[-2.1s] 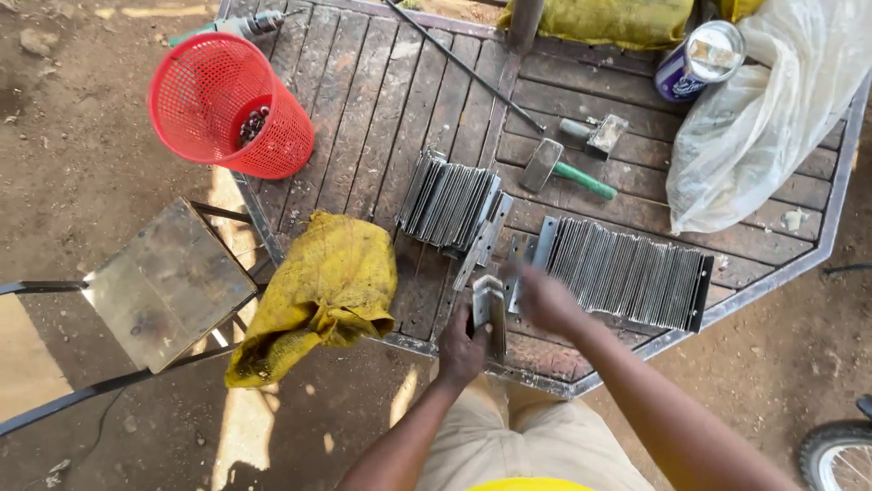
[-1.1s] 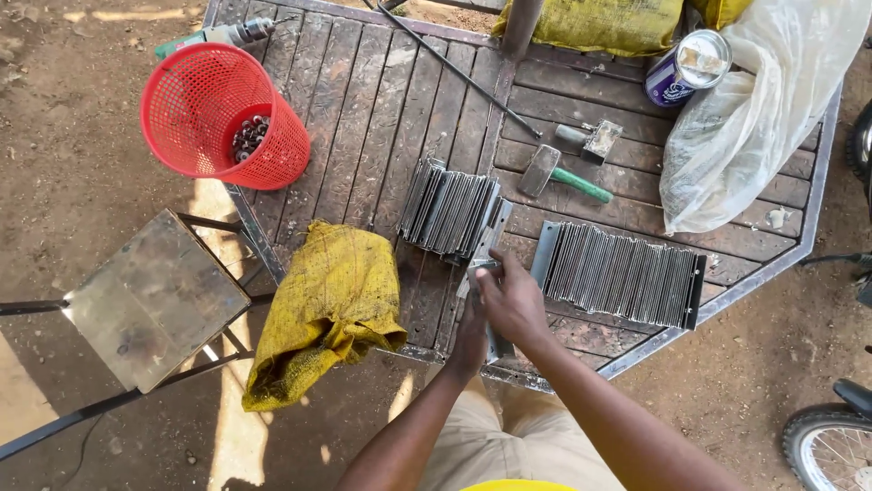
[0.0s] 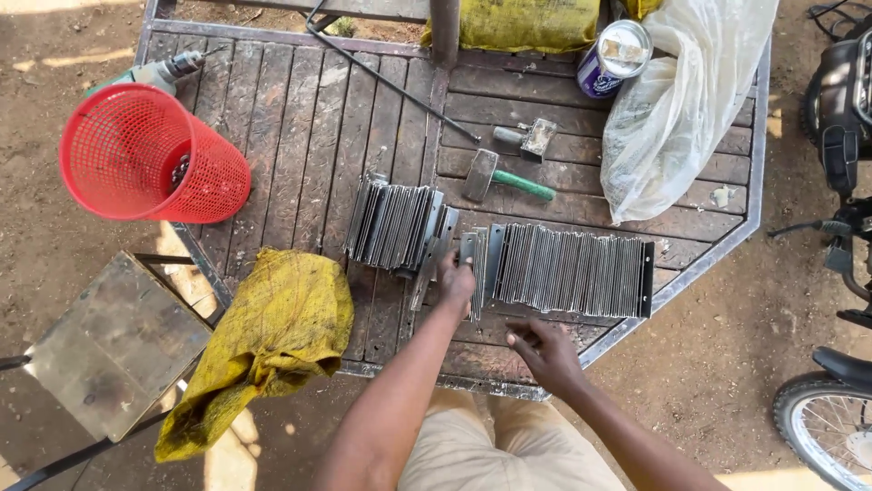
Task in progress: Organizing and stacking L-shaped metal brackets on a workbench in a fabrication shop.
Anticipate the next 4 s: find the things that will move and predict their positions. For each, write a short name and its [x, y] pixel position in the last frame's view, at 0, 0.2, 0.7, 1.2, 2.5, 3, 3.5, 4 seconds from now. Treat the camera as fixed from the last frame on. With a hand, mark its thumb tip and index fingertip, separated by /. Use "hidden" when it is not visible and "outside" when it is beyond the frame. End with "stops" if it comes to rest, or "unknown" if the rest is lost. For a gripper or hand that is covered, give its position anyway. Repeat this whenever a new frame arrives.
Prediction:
thin bunch of L-shaped metal brackets: [474, 270] [492, 260] [495, 250] [491, 257] hidden hidden hidden hidden
thick stack of L-shaped metal brackets: [401, 228] [401, 228] [401, 228] [401, 228] [402, 226] [395, 224] [398, 212] [398, 205]
left hand: [466, 261]/[462, 251] [488, 249]/[490, 244] [493, 269]/[480, 253] [435, 287]/[413, 279] [360, 218]/[343, 216] [376, 221]/[352, 215] [361, 223]/[352, 218] [382, 233]/[371, 216]
right hand: [506, 340]/[508, 328] [535, 362]/[528, 347] [650, 276]/[681, 267] [602, 268]/[634, 248] [425, 230]/[445, 213] [387, 202]/[422, 214] [364, 207]/[426, 204] [369, 210]/[421, 209]

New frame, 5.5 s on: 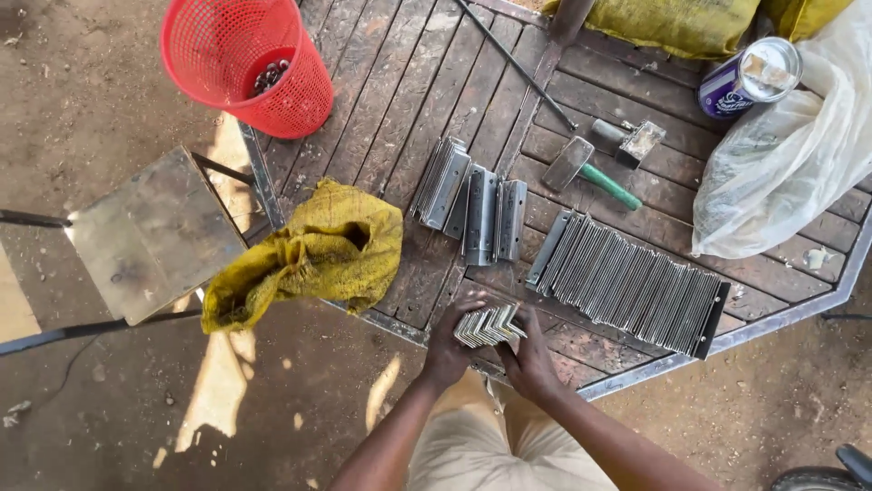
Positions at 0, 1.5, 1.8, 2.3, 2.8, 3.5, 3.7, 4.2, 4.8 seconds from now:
thick stack of L-shaped metal brackets: [489, 326] [479, 305] [444, 307] [421, 312] [404, 339] [394, 337] [396, 338] [398, 336] [398, 329]
small bunch of L-shaped metal brackets: [492, 218] [492, 218] [492, 218] [484, 213] [497, 215] [524, 217] [490, 221] [493, 212] [482, 213]
left hand: [497, 342]/[482, 301] [494, 287]/[510, 277] [429, 278]/[457, 281] [410, 292]/[422, 298] [400, 324]/[409, 328] [395, 321]/[394, 325] [396, 321]/[396, 326] [402, 322]/[407, 327] [401, 314]/[398, 320]
right hand: [500, 340]/[505, 311] [496, 314]/[515, 268] [509, 229]/[522, 224] [488, 206]/[500, 226] [503, 214]/[509, 217] [531, 213]/[542, 218] [500, 222]/[509, 225] [506, 207]/[513, 218] [467, 198]/[508, 196]

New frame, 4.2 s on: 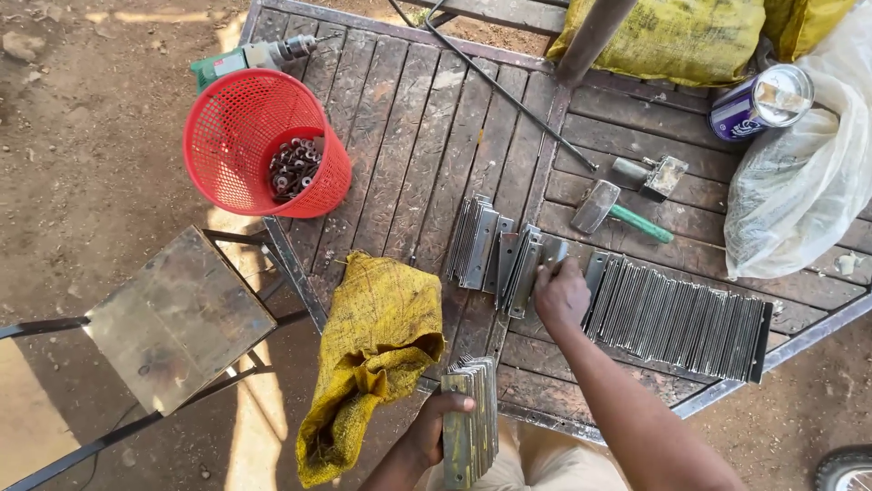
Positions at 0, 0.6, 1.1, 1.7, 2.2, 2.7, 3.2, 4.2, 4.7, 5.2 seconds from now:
thick stack of L-shaped metal brackets: [469, 420] [467, 412] [471, 410] [472, 416] [475, 420] [470, 430] [461, 430] [524, 284] [555, 276] [565, 282]
small bunch of L-shaped metal brackets: [534, 270] [520, 269] [550, 258] [502, 263] [501, 261] [505, 255] [561, 257] [657, 393] [708, 441] [700, 372]
left hand: [471, 405]/[475, 408] [467, 396]/[464, 401] [472, 396]/[480, 400] [471, 402]/[474, 404] [476, 408]/[478, 411] [469, 416]/[480, 416] [458, 416]/[465, 415] [566, 288]/[490, 264] [604, 254]/[530, 240] [560, 268]/[558, 252]
right hand: [548, 265]/[556, 274] [505, 257]/[543, 248] [533, 265]/[547, 263] [478, 273]/[509, 255] [492, 257]/[511, 243] [493, 254]/[506, 254] [540, 268]/[553, 265] [645, 403]/[648, 411] [695, 456]/[708, 467] [692, 381]/[695, 390]

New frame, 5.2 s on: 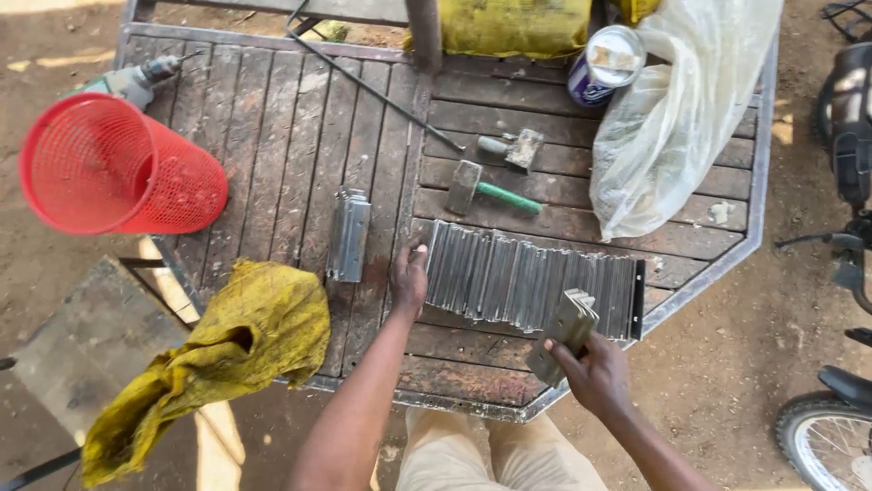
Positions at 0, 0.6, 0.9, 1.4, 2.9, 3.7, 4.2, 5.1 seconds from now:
small bunch of L-shaped metal brackets: [563, 336] [407, 302] [392, 255] [402, 259] [420, 250] stops
medium stack of L-shaped metal brackets: [349, 236] [349, 236] [349, 236] [335, 227] [341, 231] [385, 234] [392, 244] [368, 255]
left hand: [422, 251]/[424, 235] [396, 319]/[384, 289] [384, 281]/[376, 274] [332, 250]/[327, 247] [337, 242]/[314, 213] [396, 230]/[369, 231] [387, 239]/[365, 230] [373, 344]/[347, 309]
right hand: [553, 344]/[561, 354] [420, 316]/[428, 308] [387, 251]/[382, 236] [386, 260]/[389, 250] [329, 254]/[343, 226] [376, 294]/[383, 283] [422, 306]/[426, 292] [454, 337]/[465, 304]

